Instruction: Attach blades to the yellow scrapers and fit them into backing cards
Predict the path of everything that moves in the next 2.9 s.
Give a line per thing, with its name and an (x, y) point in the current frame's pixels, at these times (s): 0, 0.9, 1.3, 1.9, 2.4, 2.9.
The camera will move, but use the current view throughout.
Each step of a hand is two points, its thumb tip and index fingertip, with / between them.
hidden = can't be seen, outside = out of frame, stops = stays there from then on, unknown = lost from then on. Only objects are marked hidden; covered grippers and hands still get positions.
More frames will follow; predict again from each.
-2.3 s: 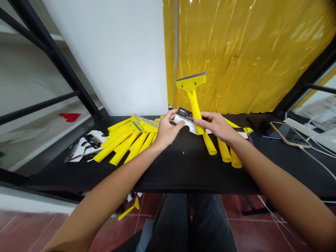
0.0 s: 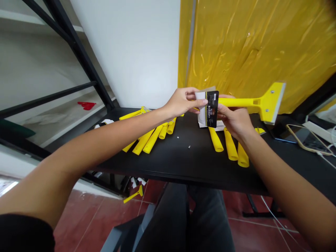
yellow scraper: (247, 102) (237, 106) (232, 103) (220, 102) (211, 105) (192, 123)
black and white backing card: (208, 109) (201, 115) (201, 113) (200, 114) (201, 113) (204, 112)
left hand: (211, 102)/(205, 97) (200, 107)/(200, 108) (200, 109)/(202, 109) (199, 112)/(199, 109) (199, 115)/(198, 113) (200, 113)/(198, 111)
right hand: (216, 105)/(216, 97) (209, 114)/(208, 111) (205, 114)/(204, 111) (244, 88)/(228, 92) (229, 94)/(224, 95) (216, 100)/(203, 101)

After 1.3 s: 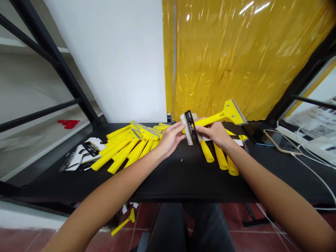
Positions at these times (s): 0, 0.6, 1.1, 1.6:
yellow scraper: (216, 118) (206, 117) (198, 120) (182, 137)
right hand: (194, 128)/(193, 125) (224, 105)/(212, 108) (213, 110)/(209, 110) (202, 116)/(191, 116)

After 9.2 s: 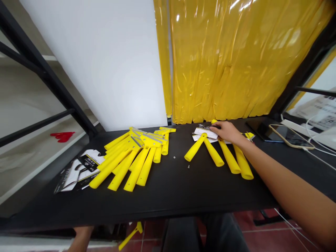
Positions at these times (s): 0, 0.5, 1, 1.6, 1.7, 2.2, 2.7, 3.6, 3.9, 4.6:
yellow scraper: (159, 150) (159, 150) (159, 150) (159, 150) (159, 150) (161, 145) (163, 141) (188, 127) (203, 128) (209, 122)
black and white backing card: hidden hidden hidden hidden hidden hidden hidden hidden (103, 152) (121, 143)
bunch of backing cards: hidden hidden (96, 150) (71, 186) stops
right hand: (210, 128)/(210, 129) (210, 128)/(210, 129) (210, 129)/(209, 129) (209, 130)/(209, 131) (210, 130)/(209, 131) (210, 130)/(209, 131) (210, 131)/(209, 132) (199, 126)/(202, 139) (200, 124)/(196, 128) (205, 120)/(201, 125)

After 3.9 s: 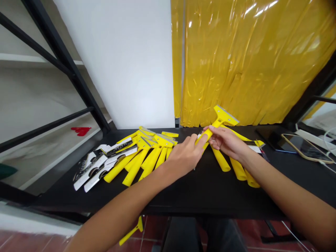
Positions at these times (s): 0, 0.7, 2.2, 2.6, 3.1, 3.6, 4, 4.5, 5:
yellow scraper: (211, 132) (217, 126) (223, 121) (223, 122) (224, 120) (239, 113) (216, 115) (218, 121) (215, 123)
black and white backing card: (119, 146) (136, 140) (222, 185) (215, 187) (213, 185) (193, 142) (177, 129) (177, 129) (184, 130)
left hand: (202, 149)/(207, 136) (145, 152)/(150, 148) (202, 187)/(225, 186) (199, 186)/(214, 179) (201, 192)/(206, 180) (197, 160)/(185, 145) (181, 134)/(174, 136) (186, 139)/(174, 137) (189, 142)/(179, 128)
right hand: (209, 128)/(203, 131) (213, 124)/(209, 129) (217, 119)/(214, 121) (216, 120)/(212, 122) (218, 119)/(215, 120) (234, 108)/(226, 110) (208, 113)/(203, 114) (213, 117)/(207, 117) (206, 121)/(202, 122)

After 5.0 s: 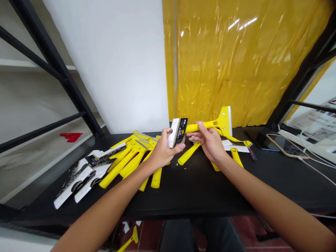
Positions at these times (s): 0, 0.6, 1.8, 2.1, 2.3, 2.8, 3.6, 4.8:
yellow scraper: (207, 125) (202, 128) (199, 130) (199, 134) (192, 131) (177, 149) (174, 150) (217, 149)
black and white backing card: (178, 132) (175, 128) (182, 134) (189, 140) (188, 134) (187, 138) (178, 130) (206, 134)
left hand: (183, 144)/(174, 131) (175, 133)/(166, 125) (178, 134)/(176, 134) (184, 142)/(182, 139) (180, 138)/(179, 136) (185, 141)/(185, 143) (179, 133)/(176, 130) unknown
right hand: (198, 123)/(195, 124) (196, 125)/(192, 127) (194, 129)/(194, 126) (192, 131)/(186, 130) (212, 118)/(200, 124) (194, 129)/(191, 132) (178, 143)/(174, 147) (207, 137)/(214, 142)

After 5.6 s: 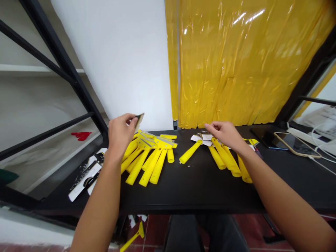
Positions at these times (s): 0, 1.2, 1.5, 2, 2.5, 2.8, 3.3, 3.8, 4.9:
yellow scraper: (144, 155) (148, 152) (154, 140) (151, 120) (150, 119) (152, 120) (150, 120) (160, 124) (185, 123)
black and white backing card: (139, 122) (194, 129) (193, 129) (189, 132) (187, 135) (188, 135) (184, 134) (185, 135) (189, 129)
left hand: (137, 120)/(137, 120) (161, 151)/(153, 155) (163, 141)/(156, 145) (151, 114)/(147, 121) (146, 114)/(145, 121) (148, 114)/(146, 122) (148, 116)/(146, 123) (159, 120)/(155, 124) (184, 138)/(181, 138)
right hand: (205, 126)/(211, 136) (196, 128)/(196, 130) (196, 128)/(195, 129) (192, 132)/(190, 133) (191, 135)/(189, 135) (190, 136)/(190, 136) (189, 138)/(188, 137) (189, 137)/(187, 132) (194, 130)/(191, 131)

